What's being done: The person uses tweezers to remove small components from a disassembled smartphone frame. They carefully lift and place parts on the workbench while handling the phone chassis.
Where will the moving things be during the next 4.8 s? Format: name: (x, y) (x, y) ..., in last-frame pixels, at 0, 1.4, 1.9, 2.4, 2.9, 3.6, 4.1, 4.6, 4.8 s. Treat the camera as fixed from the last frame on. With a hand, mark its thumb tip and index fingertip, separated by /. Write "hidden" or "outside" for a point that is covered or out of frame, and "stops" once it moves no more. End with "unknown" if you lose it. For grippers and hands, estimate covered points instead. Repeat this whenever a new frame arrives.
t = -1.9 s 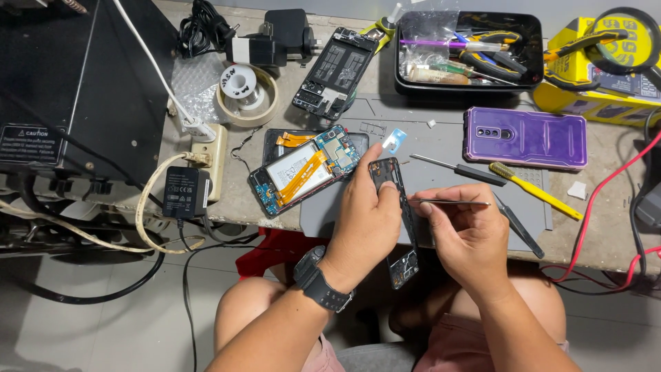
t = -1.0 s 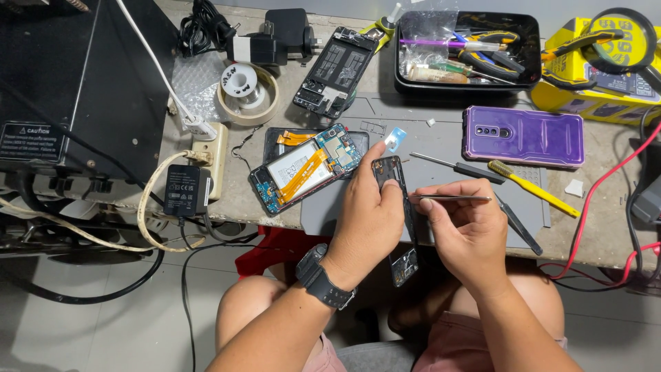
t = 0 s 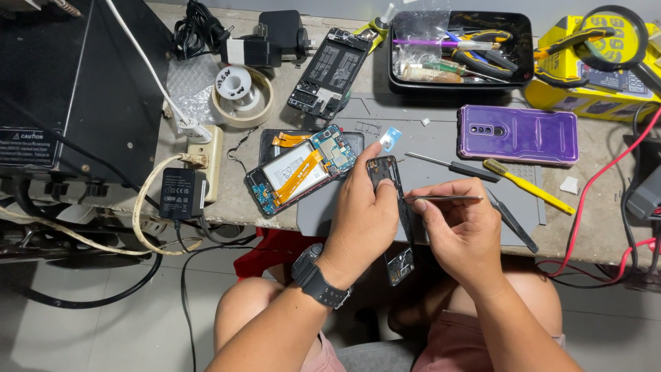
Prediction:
right hand: (421, 200)/(435, 194) (417, 188)/(432, 180) stops

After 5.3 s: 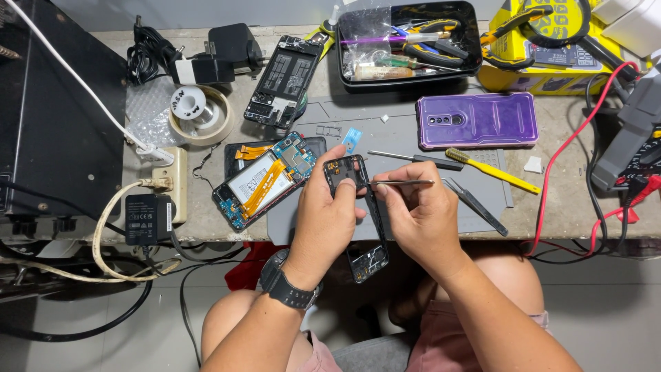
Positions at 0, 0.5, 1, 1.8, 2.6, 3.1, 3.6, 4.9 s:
straight metal tweezers: (402, 182) (401, 183) (405, 181) (417, 184) (414, 187) (414, 184) (419, 183) (418, 201)
left hand: (345, 184)/(341, 149) (345, 185)/(341, 150) (344, 182)/(340, 150) (343, 192)/(349, 165) (350, 193)/(353, 160) (353, 195)/(353, 161) (349, 189)/(347, 157) (363, 188)/(361, 183)
right hand: (385, 185)/(394, 179) (383, 184)/(393, 179) (386, 184)/(397, 177) (397, 186)/(408, 178) (394, 187)/(405, 182) (395, 185)/(407, 180) (401, 185)/(412, 177) (395, 200)/(414, 193)

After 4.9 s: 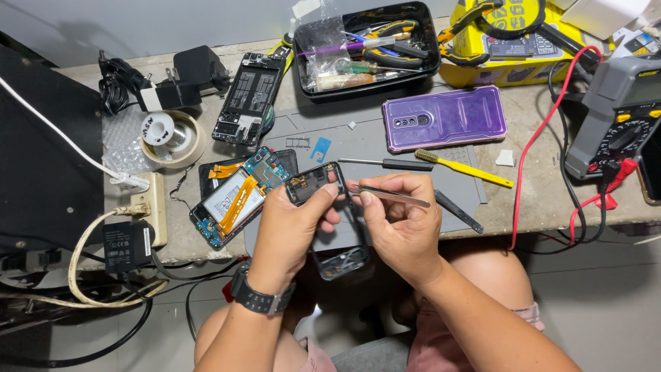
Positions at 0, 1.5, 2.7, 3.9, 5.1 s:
black smartphone frame: (329, 221) (349, 221) stops
straight metal tweezers: (389, 194) (402, 190) stops
left hand: (337, 187)/(336, 182) (344, 183)/(358, 187) (345, 181)/(359, 185) (345, 179)/(358, 183) (340, 179)/(354, 180)
right hand: (367, 195)/(386, 187) (377, 185)/(394, 179) stops

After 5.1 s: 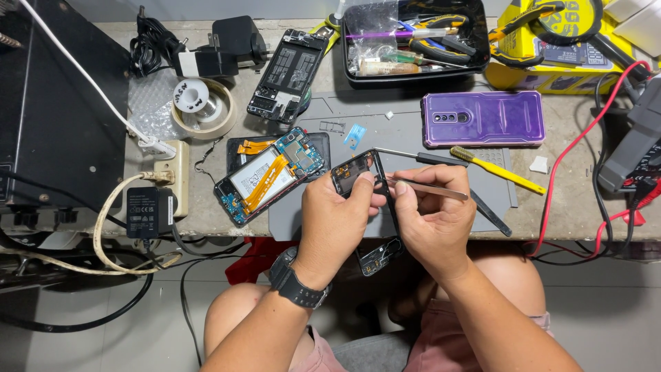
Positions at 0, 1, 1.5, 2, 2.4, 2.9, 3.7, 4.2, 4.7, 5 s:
black smartphone frame: (370, 213) (356, 212) (349, 231) (351, 235) (350, 237) (355, 231) (357, 226) (359, 221) (365, 221) (367, 220)
left hand: (368, 174)/(381, 177) (371, 183)/(364, 163) (358, 198)/(364, 165) (348, 195)/(365, 170) (353, 198)/(365, 170) (363, 196)/(357, 179) (370, 196)/(354, 164) (375, 192)/(358, 161) (377, 187)/(357, 166) (379, 189)/(362, 162)
right hand: (403, 181)/(419, 179) (416, 182)/(425, 175) (400, 202)/(391, 197) (373, 230)/(370, 205) (373, 234)/(372, 208) (380, 226)/(378, 206) (384, 221)/(387, 203) (389, 215)/(389, 199) (393, 206)/(393, 190) (396, 198)/(395, 181)

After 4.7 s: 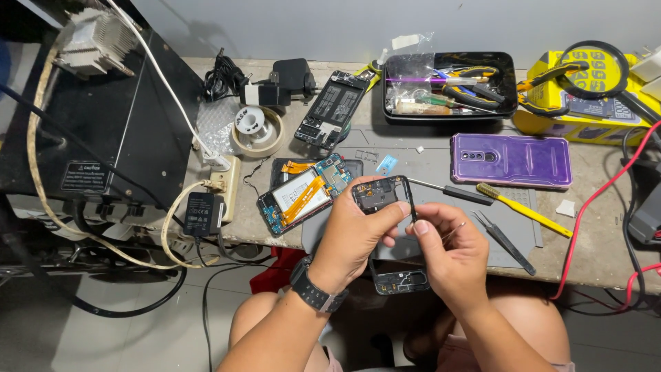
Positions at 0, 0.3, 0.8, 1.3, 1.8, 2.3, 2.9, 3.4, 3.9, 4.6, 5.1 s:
black smartphone frame: (391, 236) (394, 234) (392, 231) (392, 231) (392, 230) (390, 230) (392, 234) (391, 234) (392, 233) (410, 232) (413, 233)
left hand: (405, 204)/(389, 185) (407, 206)/(393, 182) (403, 205)/(388, 178) (405, 207)/(390, 182) (404, 204)/(392, 180) (401, 203)/(390, 180) (405, 203)/(396, 186) (405, 202)/(396, 190) (406, 198)/(398, 187) (399, 195)/(412, 214) (403, 198)/(409, 222)
right hand: (419, 225)/(420, 210) (422, 217)/(422, 202) (420, 218)/(424, 199) (418, 219)/(423, 200) (418, 218)/(421, 201) (416, 218)/(416, 202) (418, 218)/(420, 198) (416, 220)/(419, 198) (420, 214)/(419, 201) (432, 204)/(427, 204) (436, 202)/(430, 203)

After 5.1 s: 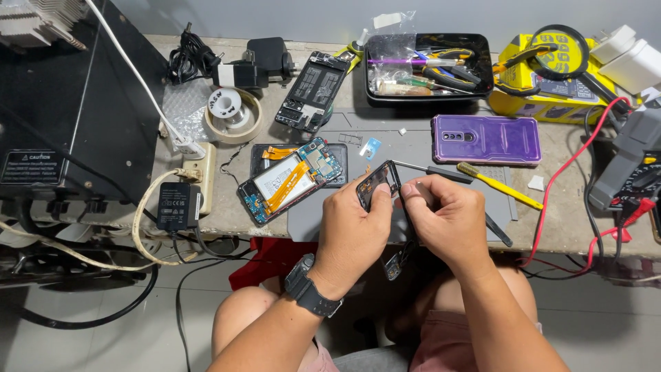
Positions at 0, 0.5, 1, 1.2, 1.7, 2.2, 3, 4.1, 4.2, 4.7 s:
black smartphone frame: (389, 219) (394, 222) (397, 222) (397, 222) (401, 225) (402, 223) (341, 217) (340, 218) (346, 218) (341, 201)
straight metal tweezers: hidden hidden hidden hidden hidden hidden (401, 191) (389, 204) (389, 204) hidden
left hand: (379, 184)/(386, 208) (385, 189)/(392, 194) (386, 191)/(394, 188) (388, 190)/(396, 192) (394, 194)/(402, 199) (397, 193)/(405, 190) (332, 179)/(341, 172) (330, 177)/(340, 173) (333, 176)/(345, 171) (322, 165)/(335, 157)
right hand: (410, 188)/(405, 189) (416, 197)/(409, 194) (421, 199)/(414, 196) (420, 198)/(413, 195) (424, 198)/(415, 189) (422, 200)/(418, 186) (401, 196)/(393, 186) (391, 168)/(387, 167) (390, 168)/(386, 166) (384, 169)/(381, 160)

